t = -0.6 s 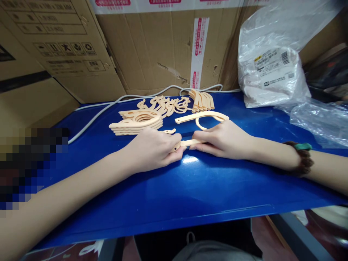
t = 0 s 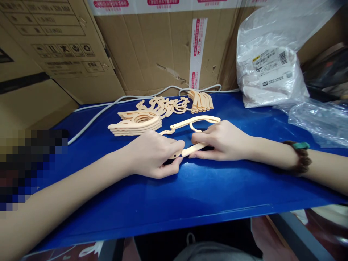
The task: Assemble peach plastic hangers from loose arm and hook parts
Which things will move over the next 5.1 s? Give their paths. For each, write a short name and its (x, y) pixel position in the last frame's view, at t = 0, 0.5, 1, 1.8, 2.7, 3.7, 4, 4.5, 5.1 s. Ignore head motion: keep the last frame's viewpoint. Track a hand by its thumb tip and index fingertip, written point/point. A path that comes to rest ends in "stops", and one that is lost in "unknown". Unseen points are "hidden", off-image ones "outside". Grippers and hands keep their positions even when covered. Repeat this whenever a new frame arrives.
peach folding hanger with hook: (203, 133) (204, 132) (206, 130) (201, 125) (204, 128) (207, 135) (206, 133) (206, 131) (205, 130)
small curved peach hanger clip: (170, 141) (170, 140) (170, 138) (170, 138) (171, 138) (168, 138) (189, 138) (188, 135) (181, 132)
left hand: (178, 157)/(170, 159) (180, 157)/(171, 160) (180, 151)/(169, 155) (176, 143)/(169, 146) (180, 146)/(169, 149) (175, 159)/(178, 160) (178, 146)/(185, 149) (176, 139)/(182, 144) (187, 151)/(172, 140)
right hand: (191, 156)/(202, 148) (191, 156)/(202, 148) (191, 151)/(197, 144) (202, 118)/(203, 121) (200, 122)/(199, 125) (200, 124)/(199, 123) (201, 123)/(200, 123) (203, 122)/(204, 121) (206, 123)/(205, 123)

